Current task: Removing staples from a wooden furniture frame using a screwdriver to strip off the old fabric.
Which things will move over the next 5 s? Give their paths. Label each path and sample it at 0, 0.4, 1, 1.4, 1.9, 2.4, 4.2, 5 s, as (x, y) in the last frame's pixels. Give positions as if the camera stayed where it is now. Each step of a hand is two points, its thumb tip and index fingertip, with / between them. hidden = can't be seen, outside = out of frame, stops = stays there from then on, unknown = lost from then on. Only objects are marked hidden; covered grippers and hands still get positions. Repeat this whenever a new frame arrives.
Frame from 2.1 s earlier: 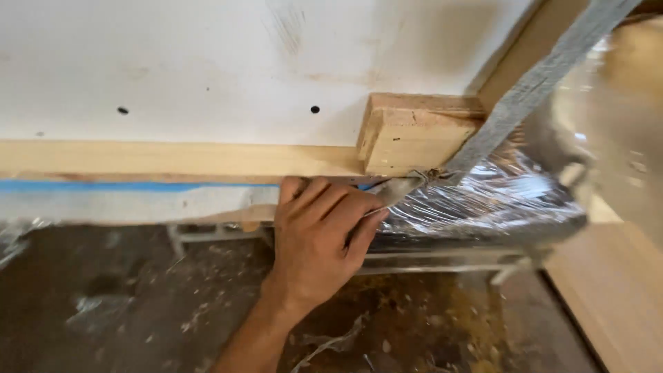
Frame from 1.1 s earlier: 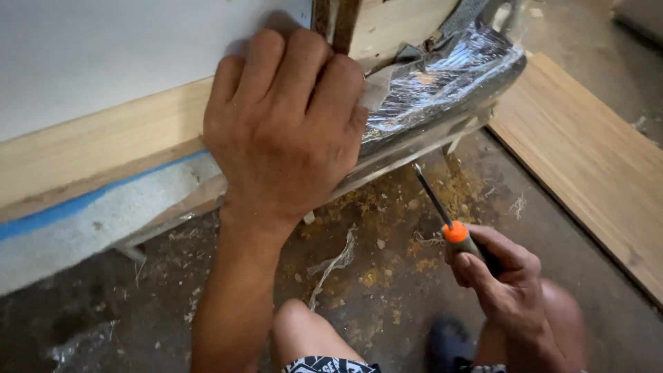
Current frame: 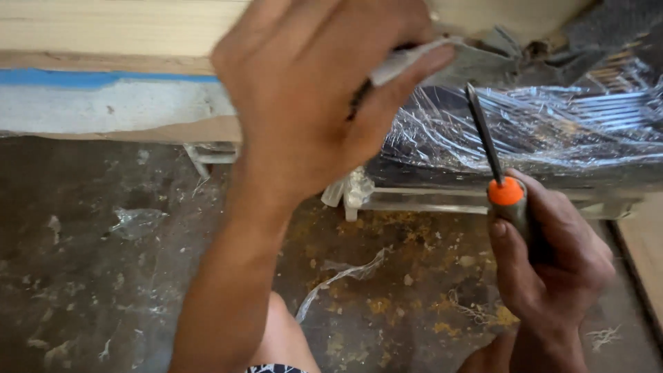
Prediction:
screwdriver with orange and dark handle: (506, 192) (516, 185) (592, 189) (517, 126) (544, 174) (490, 98) hidden hidden
gray upholstery fabric: (518, 67) (520, 63) (536, 28) (582, 21) (588, 36) (604, 17) (575, 21) (559, 42)
left hand: (445, 43)/(430, 36) (424, 39)/(390, 40) outside outside outside/(394, 4) outside (423, 146)/(416, 154) (451, 105)/(432, 124)
right hand: (500, 217)/(519, 178) (508, 212)/(552, 174) (597, 205)/(640, 168) (524, 146)/(520, 108) (544, 208)/(576, 149) (478, 95)/(490, 114) unknown

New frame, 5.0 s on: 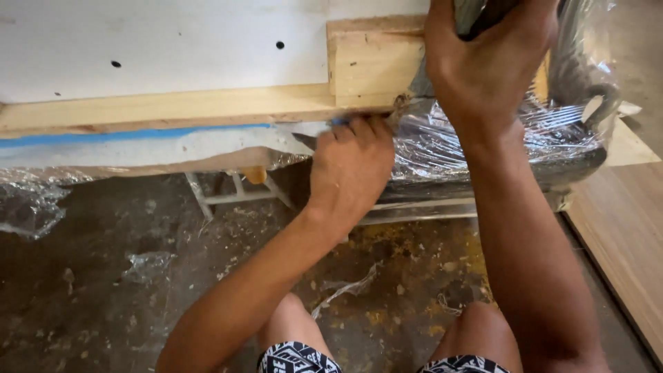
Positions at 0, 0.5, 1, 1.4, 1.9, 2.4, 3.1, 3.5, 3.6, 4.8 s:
screwdriver with orange and dark handle: (497, 10) hidden hidden hidden (487, 160) (423, 156) (422, 150) (417, 151) (413, 148) (413, 267)
left hand: (371, 132)/(363, 143) (382, 139)/(368, 142) (358, 102)/(304, 103) (382, 112)/(327, 97) (370, 112)/(362, 113) (360, 109)/(358, 116) (360, 110)/(358, 115) (348, 110)/(333, 98) (350, 113)/(329, 100) (401, 83)/(382, 103)

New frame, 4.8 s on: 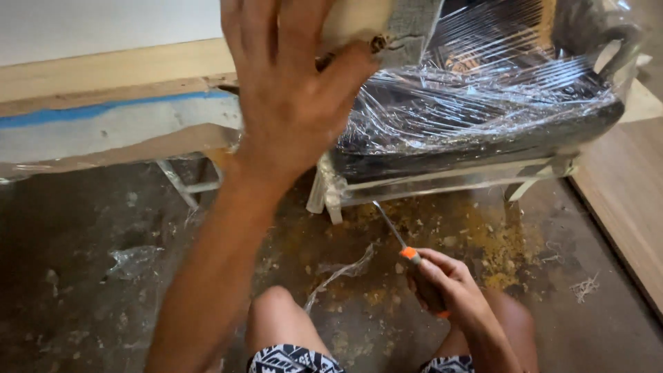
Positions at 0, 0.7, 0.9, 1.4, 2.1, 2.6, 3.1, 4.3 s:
screwdriver with orange and dark handle: (410, 255) (430, 164) (430, 144) (434, 140) (455, 134) (421, 96) (432, 49) (453, 150)
gray upholstery fabric: (402, 47) (405, 47) (404, 47) (399, 49) (394, 45) (390, 30) (412, 37) (414, 39)
left hand: (380, 22)/(355, 52) (369, 40)/(351, 50) (366, 46)/(337, 54) (361, 42)/(331, 56) (361, 36)/(332, 62) (351, 25)/(335, 58) (372, 43)/(358, 45) (406, 52)/(358, 38)
right hand: (420, 262)/(404, 256) (432, 188)/(437, 150) (433, 164)/(446, 127) (436, 160)/(453, 125) (460, 138)/(471, 112) (419, 107)/(416, 79) (437, 29)/(436, 32) (452, 175)/(446, 148)

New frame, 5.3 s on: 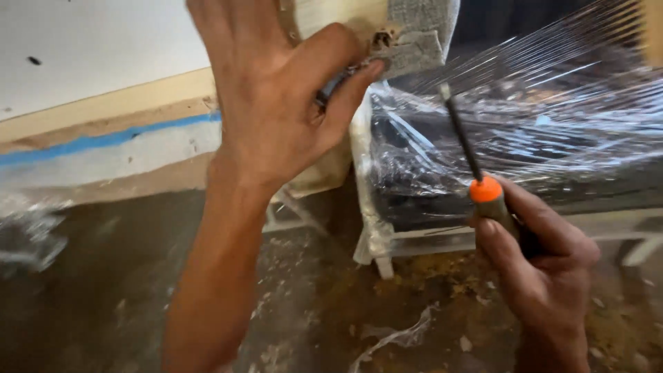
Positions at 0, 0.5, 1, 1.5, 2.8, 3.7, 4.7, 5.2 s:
screwdriver with orange and dark handle: (485, 190) (440, 175) (447, 177) (415, 166) (406, 145) (501, 180) (453, 3) (547, 107)
gray upholstery fabric: (416, 47) (401, 59) (409, 52) (408, 50) (406, 53) (423, 55) (407, 1) (414, 60)
left hand: (385, 48)/(351, 51) (384, 61)/(347, 60) (374, 60)/(336, 60) (379, 62)/(352, 56) (372, 51)/(343, 64) (367, 87)/(375, 82) (364, 95)/(368, 104) (420, 140)/(361, 140)
right hand: (483, 221)/(497, 179) (435, 204)/(460, 165) (443, 208)/(468, 164) (419, 190)/(400, 159) (403, 164)/(386, 153) (490, 182)/(501, 159) (398, 35)/outside (487, 112)/(463, 100)

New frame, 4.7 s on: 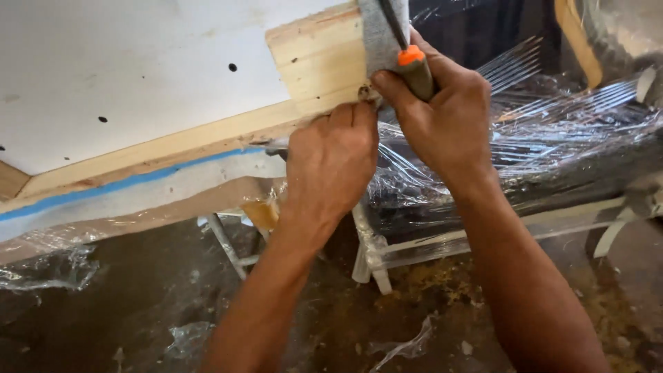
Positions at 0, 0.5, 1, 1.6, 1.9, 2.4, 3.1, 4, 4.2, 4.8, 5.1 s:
screwdriver with orange and dark handle: (410, 57) (481, 117) (502, 164) (446, 184) (421, 184) (425, 171) (420, 181) (420, 170) (417, 169) stops
gray upholstery fabric: (381, 57) (387, 92) (390, 78) (390, 101) stops
left hand: (357, 119)/(360, 125) (400, 147)/(358, 152) (409, 125)/(410, 135) (359, 123)/(367, 103) (368, 118)/(377, 103) (371, 112)/(375, 104) (370, 137)/(394, 123) (376, 117)/(376, 105) (374, 118)/(378, 111) (364, 116)/(375, 106) (367, 137)/(366, 121)
right hand: (378, 79)/(401, 40) (442, 124)/(427, 117) (468, 171)/(462, 176) (443, 194)/(426, 195) (418, 197)/(411, 185) (423, 179)/(420, 163) (421, 190)/(415, 171) (420, 187)/(419, 160) (420, 184)/(413, 157) (424, 180)/(413, 152) (406, 184)/(429, 171)

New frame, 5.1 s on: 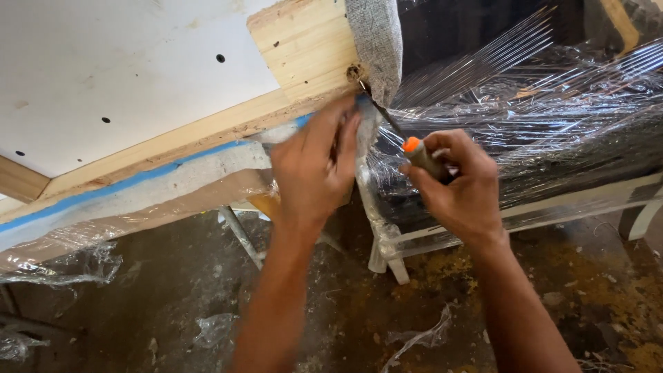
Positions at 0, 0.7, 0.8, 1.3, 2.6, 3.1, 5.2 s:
screwdriver with orange and dark handle: (412, 146) (430, 183) (454, 182) (492, 150) (530, 163) (497, 243) (652, 46)
left hand: (356, 120)/(354, 104) (317, 121)/(273, 93) (322, 114)/(273, 96) (255, 151)/(220, 116) (361, 122)/(360, 130) outside unknown
right hand: (404, 168)/(426, 152) (434, 186)/(407, 204) (460, 188)/(432, 213) (507, 136)/(470, 168) (548, 174)/(528, 166) (511, 251)/(496, 253) (629, 66)/(622, 79)

